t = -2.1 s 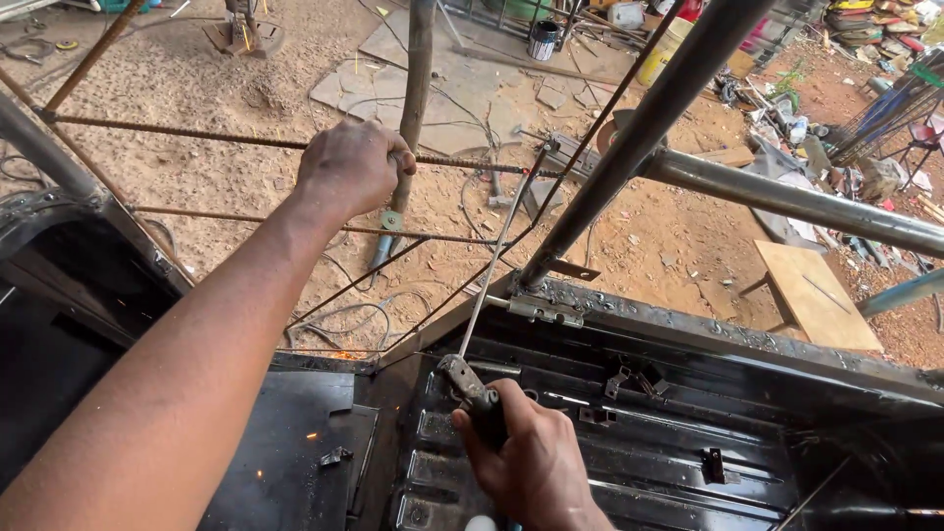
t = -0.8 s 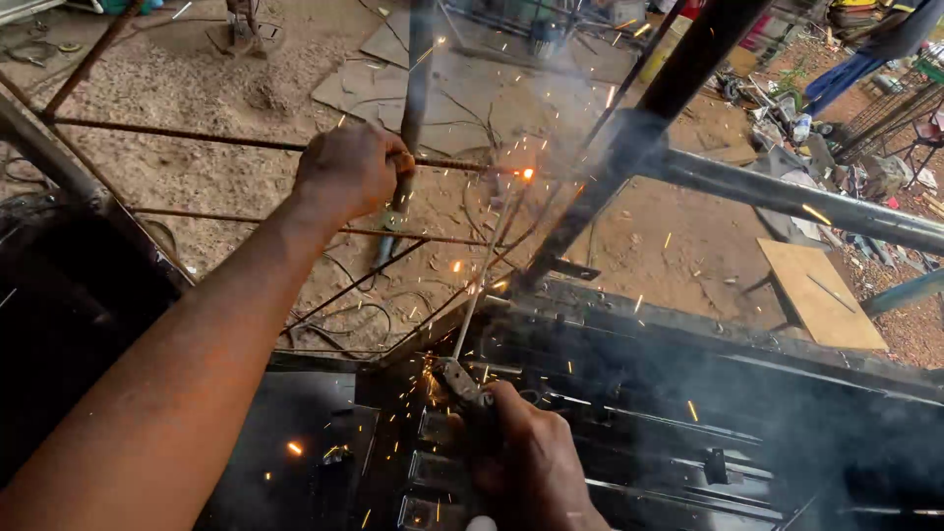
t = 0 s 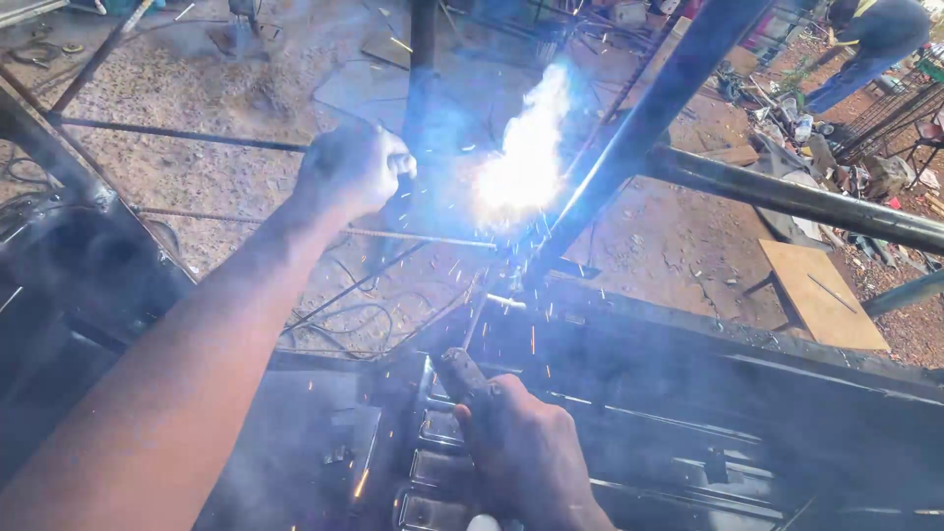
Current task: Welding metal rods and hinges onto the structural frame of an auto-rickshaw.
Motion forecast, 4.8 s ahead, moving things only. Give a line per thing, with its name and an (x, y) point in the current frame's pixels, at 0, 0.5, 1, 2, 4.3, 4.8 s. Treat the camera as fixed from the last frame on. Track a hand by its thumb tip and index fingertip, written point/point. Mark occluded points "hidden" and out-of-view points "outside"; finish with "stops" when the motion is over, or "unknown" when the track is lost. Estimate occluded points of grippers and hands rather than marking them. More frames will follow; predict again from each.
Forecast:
black electrode holder with welding rod: (472, 392) (476, 393) (473, 401) (479, 389) outside (697, 501)
right hand: (461, 411)/(485, 403) (461, 411)/(486, 395) (450, 422)/(480, 406) (460, 412)/(486, 393) outside (675, 500)/(716, 515)

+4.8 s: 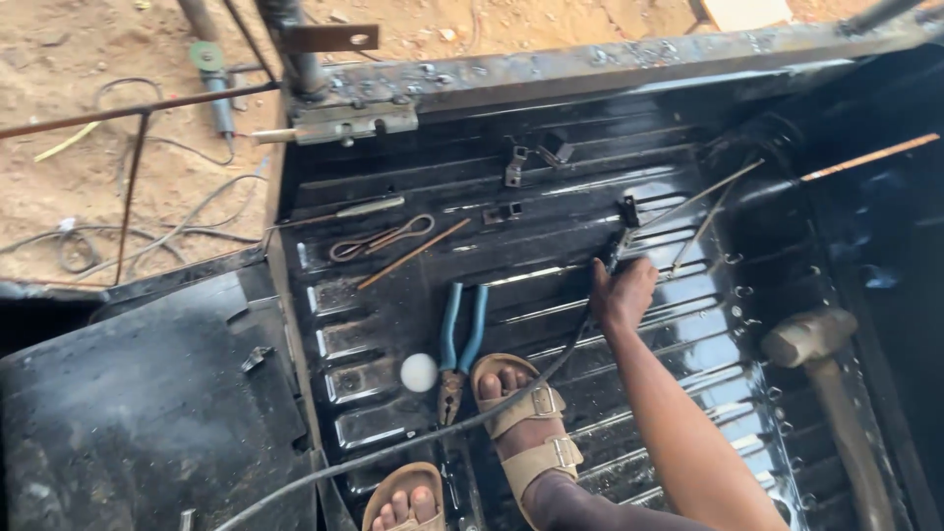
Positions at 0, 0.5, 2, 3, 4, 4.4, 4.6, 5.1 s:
black electrode holder with welding rod: (614, 261) (595, 274) stops
short rebar piece: hidden hidden outside (243, 107) (281, 144) (286, 127) (285, 124) (276, 115)
right hand: (595, 264)/(634, 262) (449, 239)/(444, 219) outside outside outside outside outside outside

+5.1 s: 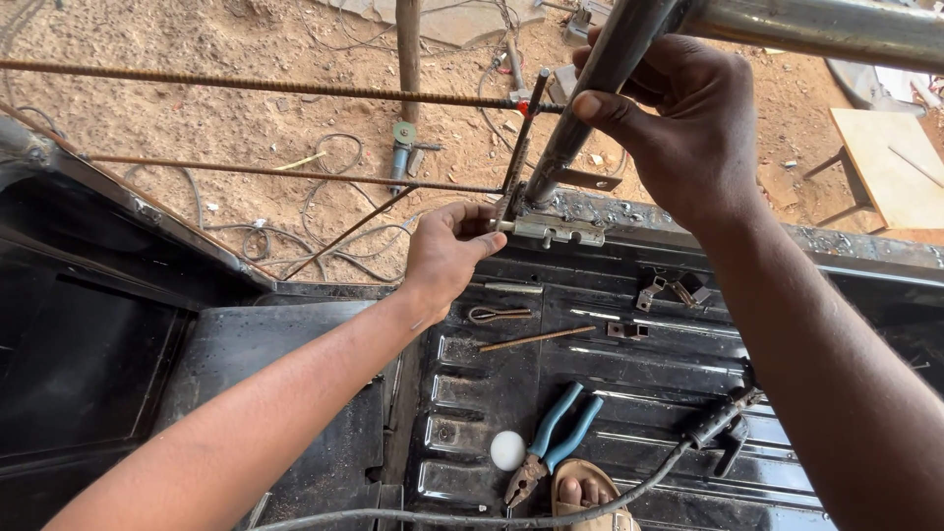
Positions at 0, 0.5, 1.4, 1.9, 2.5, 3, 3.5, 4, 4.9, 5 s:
short rebar piece: (504, 208) (513, 208) (512, 207) (517, 204) (524, 194) (523, 200) (523, 207) (503, 189) (495, 193) (494, 193)
left hand: (503, 239)/(500, 218) (519, 241)/(449, 152) (517, 244)/(454, 159) (522, 247)/(462, 166) (510, 254)/(506, 217) (509, 245)/(498, 214) (515, 236)/(507, 234) (521, 219)/(500, 193) (515, 244)/(466, 168) (512, 243)/(463, 175)
right hand: (573, 108)/(587, 58) (587, 108)/(592, 58) (533, 137)/(530, 132) (541, 139)/(536, 130) (571, 112)/(551, 135) (574, 140)/(562, 131) (576, 136)/(568, 130) (576, 138)/(566, 130) (540, 110)/(526, 114) (512, 125)/(500, 136)

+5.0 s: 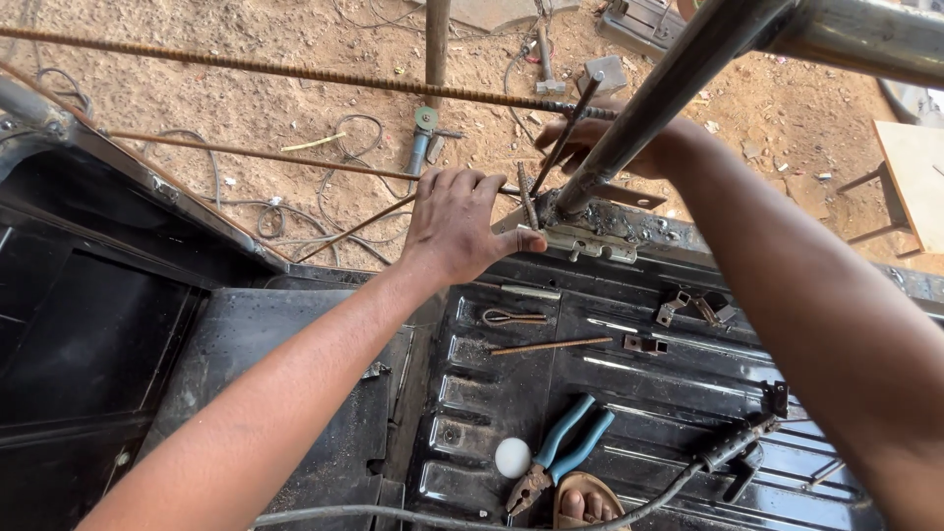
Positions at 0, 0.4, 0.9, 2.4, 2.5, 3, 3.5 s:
short rebar piece: (528, 199) (534, 196) (538, 184) (538, 198) (539, 195) (541, 189) (545, 189)
left hand: (544, 254)/(496, 177) (552, 251)/(494, 143) (534, 247)/(480, 134) (534, 257)/(491, 139) (542, 258)/(491, 138) (549, 252)/(486, 138) (557, 255)/(479, 135)
right hand: (553, 129)/(538, 138) (531, 139)/(532, 152) (539, 129)/(545, 131) (535, 136)/(527, 145) (541, 134)/(531, 142) (543, 132)/(536, 135) (550, 132)/(543, 137)

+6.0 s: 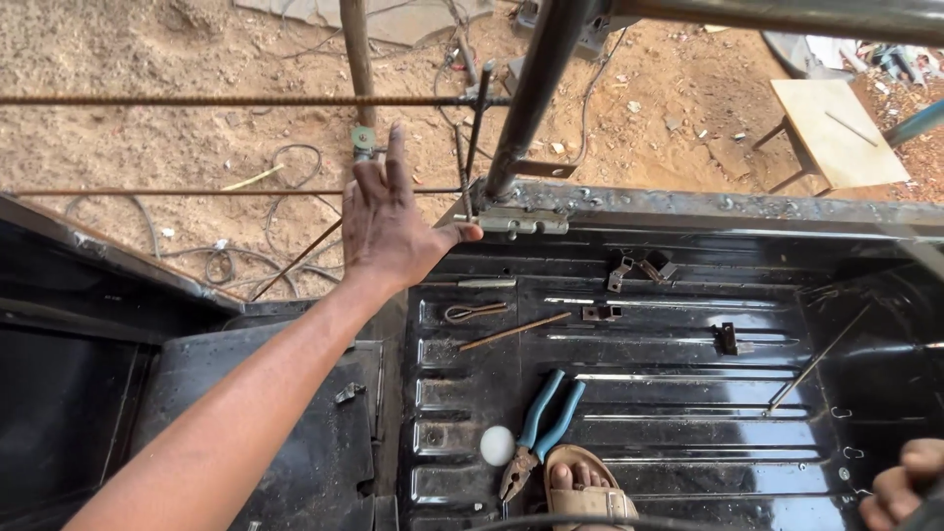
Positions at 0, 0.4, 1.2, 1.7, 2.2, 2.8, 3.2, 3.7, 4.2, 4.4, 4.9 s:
black electrode holder with welding rod: hidden (814, 368) (849, 349) (843, 345) (820, 353) (693, 405) (588, 365) (579, 360) (570, 360) (584, 408) (767, 359)

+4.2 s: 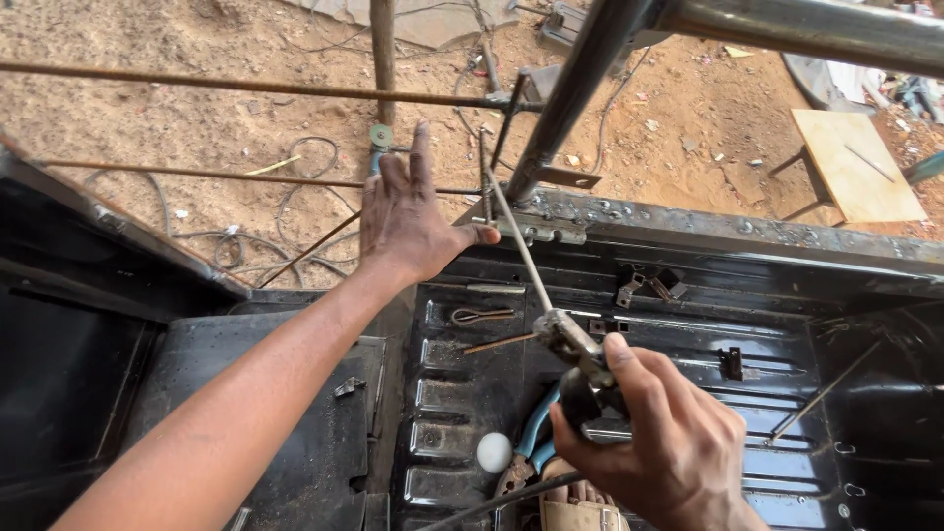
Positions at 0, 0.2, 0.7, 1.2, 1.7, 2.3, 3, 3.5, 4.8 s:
black electrode holder with welding rod: (586, 372) (607, 417) (796, 383) (779, 395) (786, 385) (658, 391) (591, 365) (585, 364) (608, 356)
left hand: (501, 242)/(417, 121) (498, 240)/(420, 120) (494, 243)/(417, 119) (502, 243)/(420, 122) (500, 244)/(421, 124) (502, 246)/(417, 122) (502, 246)/(414, 124) (496, 243)/(429, 137) (494, 242)/(420, 122)
right hand: (557, 414)/(613, 342) (588, 450)/(647, 372) (724, 426)/(814, 348) (718, 435)/(807, 362) (727, 421)/(812, 354) (612, 437)/(686, 358) (562, 411)/(617, 333) (555, 408)/(608, 353) (564, 399)/(631, 335)

